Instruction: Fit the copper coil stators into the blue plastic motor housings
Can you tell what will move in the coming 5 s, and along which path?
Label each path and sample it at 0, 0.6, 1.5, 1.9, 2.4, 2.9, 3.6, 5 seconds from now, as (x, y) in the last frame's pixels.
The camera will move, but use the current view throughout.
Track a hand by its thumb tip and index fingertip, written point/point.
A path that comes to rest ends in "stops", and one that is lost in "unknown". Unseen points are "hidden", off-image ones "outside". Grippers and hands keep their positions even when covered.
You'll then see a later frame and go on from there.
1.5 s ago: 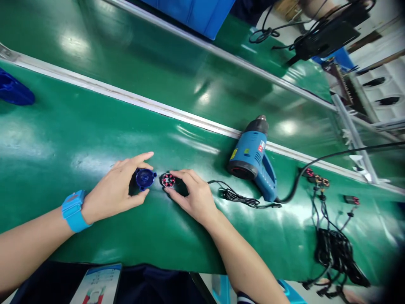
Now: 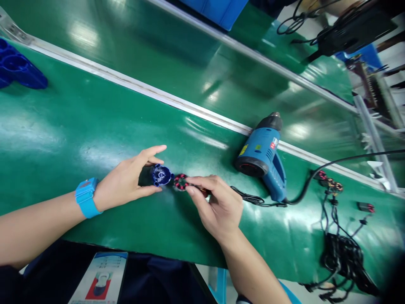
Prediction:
blue plastic motor housing: (160, 176) (163, 183) (163, 185) (165, 184) (155, 180) (156, 183) (152, 182) (154, 187)
copper coil stator with black cable: (180, 182) (164, 184) (164, 186) (165, 184) (155, 180) (156, 183) (152, 182) (154, 186)
left hand: (162, 189)/(164, 147) (162, 194)/(169, 156) (160, 195)/(169, 161) (161, 194)/(164, 181) (162, 193)/(157, 174) (165, 204)/(157, 178) (157, 188)/(149, 179) (155, 193)/(150, 183)
right hand: (190, 185)/(188, 181) (177, 189)/(174, 184) (178, 196)/(169, 190) (177, 193)/(178, 176) (186, 187)/(182, 179) (178, 188)/(177, 182) (168, 196)/(161, 184) (163, 197)/(159, 190)

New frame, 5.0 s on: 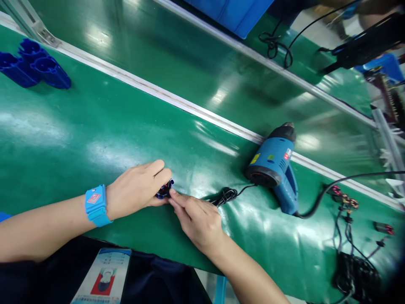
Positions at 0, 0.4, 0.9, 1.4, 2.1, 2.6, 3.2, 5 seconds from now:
blue plastic motor housing: (165, 189) (165, 190) (168, 191) (162, 190) (162, 188) (163, 182) (164, 182) (181, 139)
copper coil stator with black cable: (165, 188) (165, 190) (167, 191) (162, 190) (162, 187) hidden hidden (182, 139)
left hand: (165, 195)/(161, 186) (165, 195)/(161, 186) (168, 197)/(163, 186) (166, 197)/(162, 184) (162, 198)/(166, 177) (163, 201)/(174, 187) (164, 201)/(185, 193) (165, 187)/(179, 155)
right hand: (175, 200)/(170, 194) (178, 204)/(172, 191) (184, 211)/(173, 196) (174, 206)/(170, 195) (168, 198)/(166, 187) (169, 200)/(168, 188) (170, 198)/(179, 189) (224, 197)/(234, 197)

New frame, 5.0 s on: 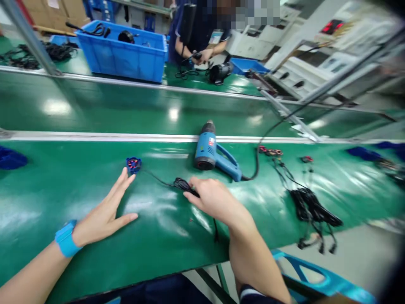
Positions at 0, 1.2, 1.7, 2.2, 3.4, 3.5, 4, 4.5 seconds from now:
blue plastic motor housing: (13, 159) hidden (124, 207) (122, 216) (125, 215) (126, 216) (133, 210) (132, 216)
copper coil stator with black cable: (262, 149) (277, 147) (217, 172) (133, 208) (127, 215) (129, 215) (133, 210) (133, 215)
right hand: (183, 193)/(189, 189) (277, 148)/(279, 146) (206, 183)/(204, 173) (136, 216)/(134, 212) (140, 219)/(129, 219) (139, 221)/(128, 219) (148, 212)/(144, 208) (148, 202)/(140, 199)

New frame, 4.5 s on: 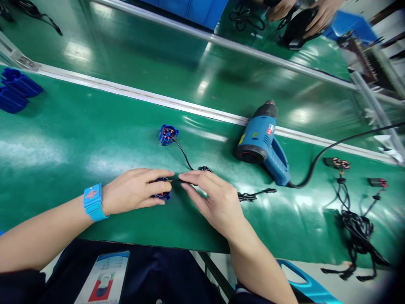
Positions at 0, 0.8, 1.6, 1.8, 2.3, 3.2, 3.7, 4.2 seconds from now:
blue plastic motor housing: (162, 190) (158, 184) (157, 182) (157, 182) (157, 175) (154, 172) (148, 150) (152, 149)
copper coil stator with black cable: (163, 189) (156, 183) (155, 181) (155, 181) (154, 178) (153, 172) (147, 150) (155, 150)
left hand: (165, 201)/(168, 189) (160, 189)/(153, 179) (154, 189)/(154, 176) (157, 189)/(155, 173) (156, 189)/(162, 179) (156, 180)/(160, 162) (150, 162)/(146, 140) (155, 156)/(156, 147)
right hand: (187, 184)/(179, 178) (167, 196)/(160, 188) (161, 191)/(158, 183) (160, 191)/(159, 181) (161, 189)/(160, 183) (237, 195)/(224, 179) (209, 209)/(212, 204) (218, 211)/(217, 207)

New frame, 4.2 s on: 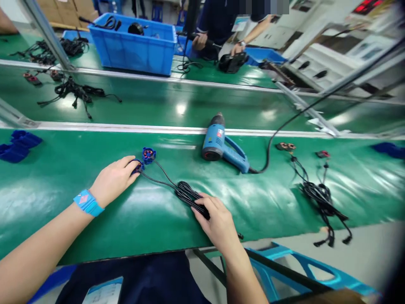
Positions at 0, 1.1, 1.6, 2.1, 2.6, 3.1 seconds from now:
blue plastic motor housing: (149, 155) (278, 175) (310, 161) (310, 161) hidden hidden
copper coil stator with black cable: (149, 155) (294, 175) (320, 160) hidden hidden hidden
blue plastic motor housing: (137, 167) (271, 187) (301, 170) (301, 170) hidden hidden
copper coil stator with black cable: (137, 166) (275, 186) (300, 170) hidden hidden hidden
left hand: (138, 171)/(139, 164) (260, 213)/(279, 201) (205, 241)/(213, 221) (134, 126)/(133, 120) (112, 88)/(104, 86) (110, 93)/(109, 96)
right hand: (198, 206)/(196, 203) (325, 205)/(331, 206) (349, 202)/(369, 203) (222, 173)/(226, 169) (153, 159)/(146, 152) (143, 114)/(145, 102)

